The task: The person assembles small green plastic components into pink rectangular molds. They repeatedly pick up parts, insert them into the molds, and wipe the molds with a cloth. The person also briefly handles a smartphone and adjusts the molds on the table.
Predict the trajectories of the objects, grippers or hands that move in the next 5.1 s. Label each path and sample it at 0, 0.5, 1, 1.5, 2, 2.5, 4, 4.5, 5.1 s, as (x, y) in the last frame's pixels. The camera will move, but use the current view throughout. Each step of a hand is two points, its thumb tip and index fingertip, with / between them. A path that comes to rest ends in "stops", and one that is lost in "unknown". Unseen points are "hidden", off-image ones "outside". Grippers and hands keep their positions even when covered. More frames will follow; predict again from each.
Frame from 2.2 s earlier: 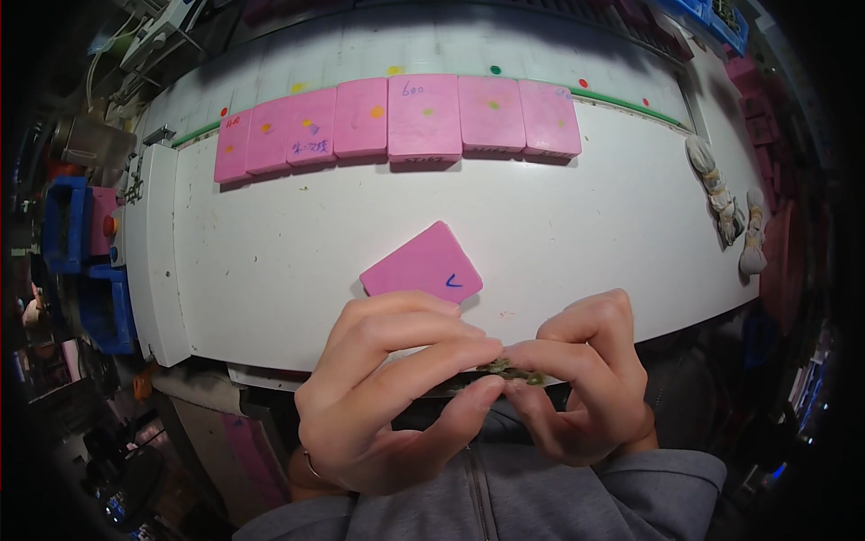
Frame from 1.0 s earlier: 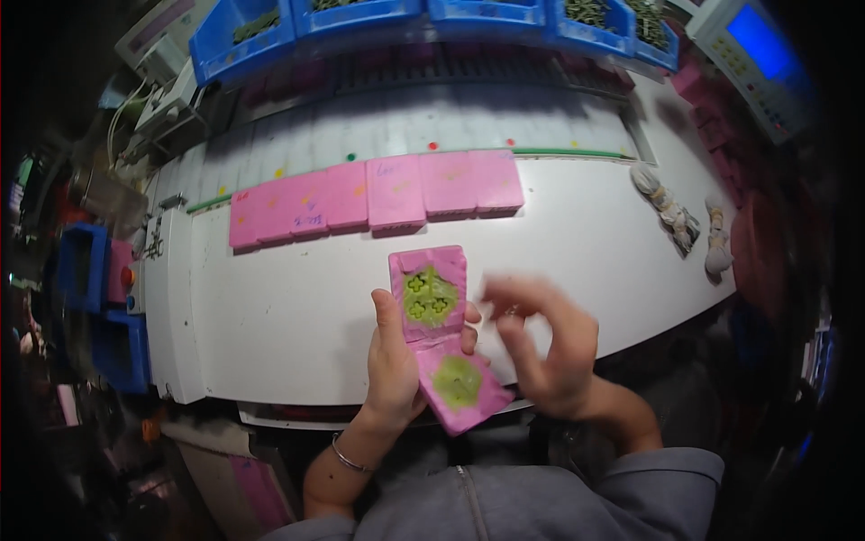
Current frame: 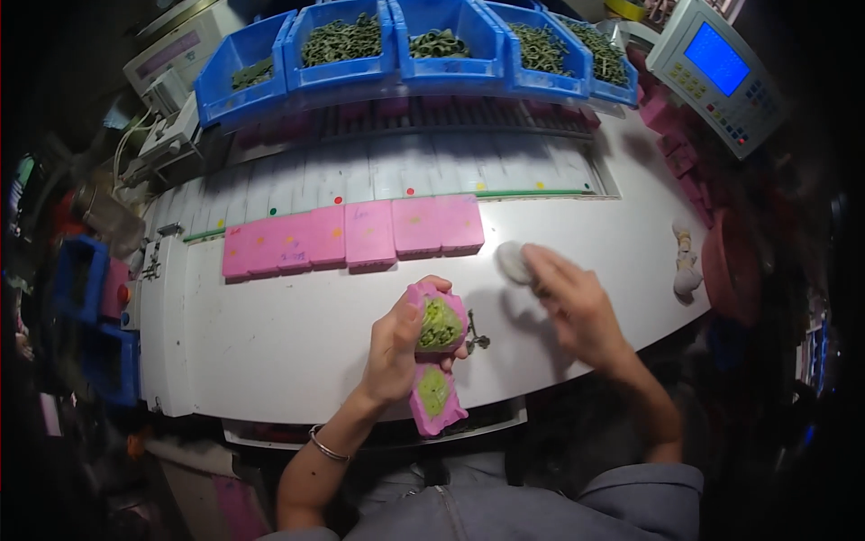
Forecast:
pink mold with blue check mark: (438, 349) (423, 345) (416, 343) (410, 352) (407, 347) (387, 317) (220, 210) (192, 175) (208, 193)
large tied white cloth bundle: (520, 266) (448, 289) (445, 292) (427, 320) (447, 315) (442, 367) (559, 298) stops
pink mold with green leaf insert: (461, 222) (461, 222) (461, 222) (461, 222) (461, 222) (461, 222) (465, 220) (471, 222) (404, 332)
left hand: (412, 299)/(448, 288) (400, 288)/(444, 294) (394, 286)/(440, 294) (382, 287)/(423, 281) (402, 288)/(429, 279) (386, 279)/(418, 273) (227, 206)/(254, 212) (207, 186)/(185, 185) (422, 374)/(404, 295)
right hand: (553, 301)/(529, 252) (490, 339)/(445, 286) (483, 338)/(438, 290) (467, 349)/(427, 316) (493, 355)/(444, 314) (494, 401)/(430, 369) (466, 260)/(468, 203) (495, 260)/(476, 199) (421, 372)/(432, 340)

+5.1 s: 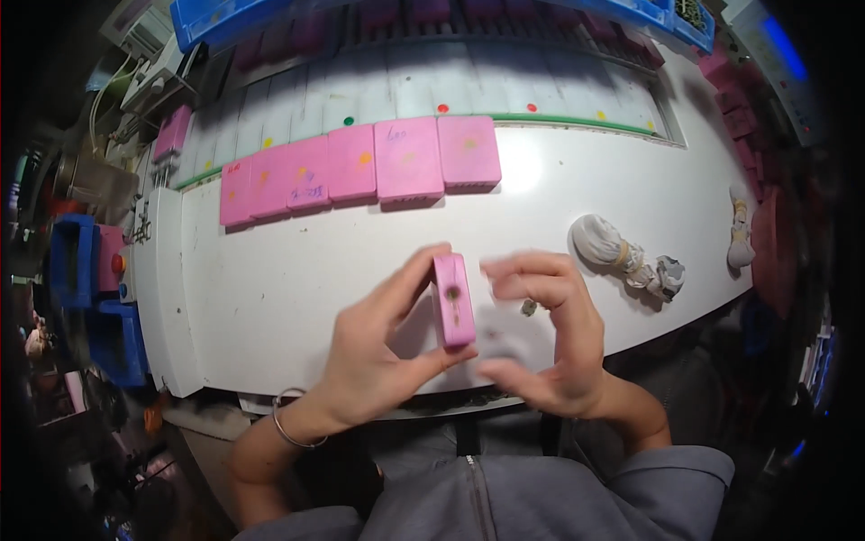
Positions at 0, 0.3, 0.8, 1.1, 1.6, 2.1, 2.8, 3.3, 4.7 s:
pink mold with green leaf insert: (453, 300) (450, 330) (453, 324) (452, 327) (461, 309) (453, 308) (457, 305) (459, 302) (442, 333)
left hand: (468, 345)/(447, 244) (454, 377)/(432, 282) (453, 336)/(434, 280) (438, 332)/(423, 283) (429, 331)/(416, 301) (437, 357)/(401, 343) (439, 368)/(404, 367) (440, 371)/(404, 368) (436, 341)/(430, 300)
right hand: (471, 349)/(489, 311) (443, 366)/(457, 338) (462, 348)/(461, 339) (469, 354)/(477, 347) (489, 339)/(493, 276) (474, 331)/(466, 322) (449, 359)/(452, 345) (446, 357)/(458, 350) (440, 345)/(460, 312)

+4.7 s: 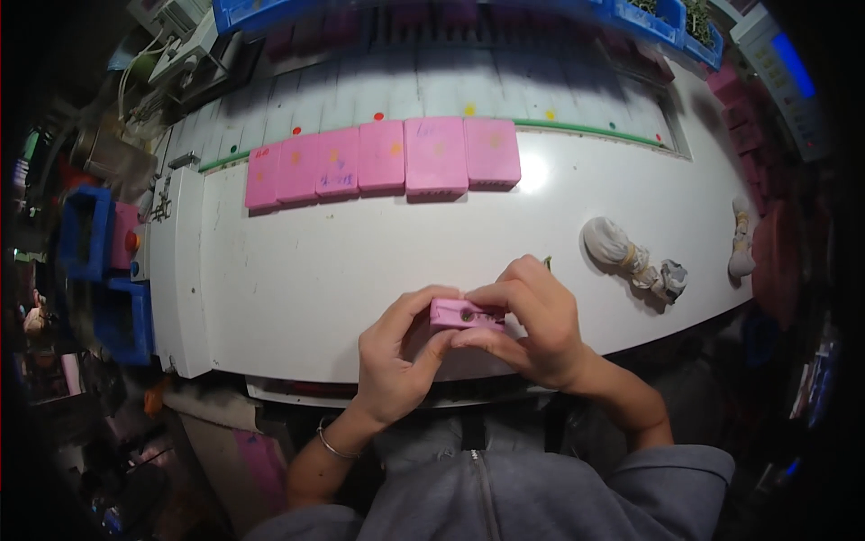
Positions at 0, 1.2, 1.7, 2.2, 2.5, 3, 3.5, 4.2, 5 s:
green three-clover plastic sprig: (547, 264) (547, 264) (547, 264) (547, 264) (547, 264) (547, 264) (547, 264) (547, 264) (554, 289)
pink mold with green leaf insert: (466, 316) (541, 169) (556, 168) (561, 188) (355, 345) (224, 446) (210, 428) hidden hidden
pink mold with green dot: (492, 153) (492, 153) (523, 166) (522, 184) (303, 363) (220, 470) (220, 440) hidden hidden
large pink mold marked 600: (435, 157) (442, 161) (455, 162) (452, 176) (260, 380) (228, 484) (224, 460) hidden hidden
left hand: (452, 331)/(448, 291) (479, 214)/(456, 116) (538, 202)/(517, 130) (542, 221)/(515, 146) (349, 351)/(283, 298) (255, 459)/(217, 454) (243, 431)/(208, 424) (303, 114)/(275, 96) (309, 63)/(287, 54)
right hand: (458, 334)/(479, 301) (532, 211)/(533, 117) (560, 209)/(550, 129) (564, 224)/(539, 138) (428, 341)/(299, 278) (242, 442)/(208, 443) (241, 430)/(207, 425) (433, 407)/(397, 379) (564, 316)/(540, 287)

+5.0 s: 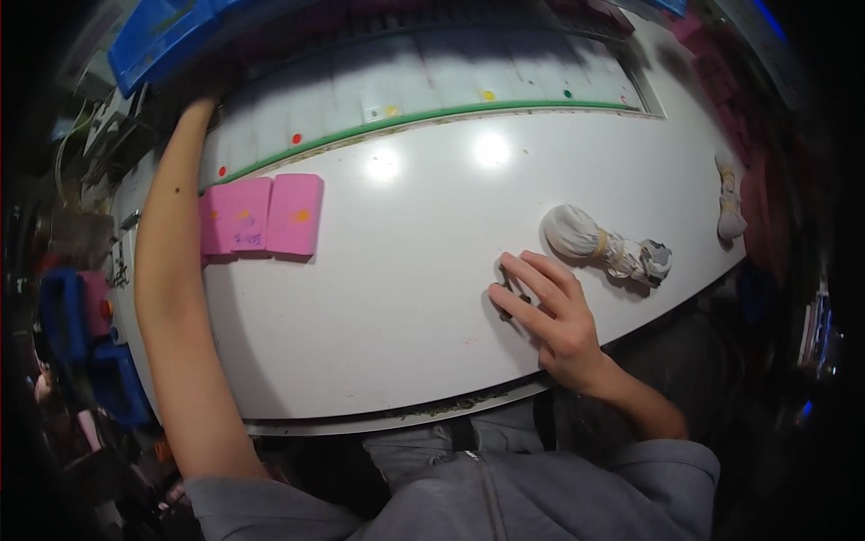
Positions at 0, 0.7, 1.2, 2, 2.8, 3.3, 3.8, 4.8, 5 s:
green three-clover plastic sprig: (511, 296) (502, 259) (477, 279) (414, 437) (410, 407) (403, 404) (402, 407) (391, 401) (386, 399)
pink mold with blue check mark: hidden (219, 489) (260, 491) hidden hidden hidden hidden hidden hidden
left hand: (244, 82)/(223, 77) (231, 500)/(216, 499) (270, 488)/(262, 493) (439, 455)/(416, 406) (411, 412)/(404, 405) (396, 410)/(396, 409) (398, 415)/(392, 413) (413, 410)/(394, 380) (408, 399)/(395, 374)
right hand: (533, 314)/(501, 289) (528, 252)/(516, 244) (506, 290)/(498, 279) (457, 429)/(444, 436) (442, 512)/(483, 489) (427, 507)/(467, 493) (420, 505)/(458, 493) (435, 403)/(424, 376) (436, 408)/(423, 389)

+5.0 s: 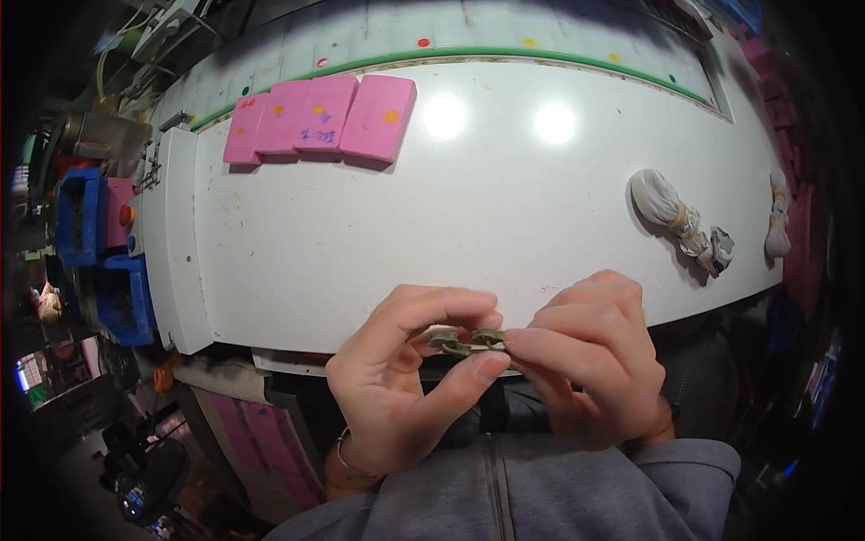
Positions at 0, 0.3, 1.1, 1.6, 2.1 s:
green three-clover plastic sprig: (470, 342) (476, 349) (478, 309) (483, 305) (480, 317)
left hand: (491, 347)/(487, 311) (412, 300)/(436, 294) (488, 337)/(503, 313) (494, 332)/(506, 311) (492, 340)/(498, 322)
right hand: (518, 363)/(520, 332) (518, 359)/(523, 339) (519, 347)/(522, 315) (525, 334)/(535, 311) (520, 346)/(516, 352)

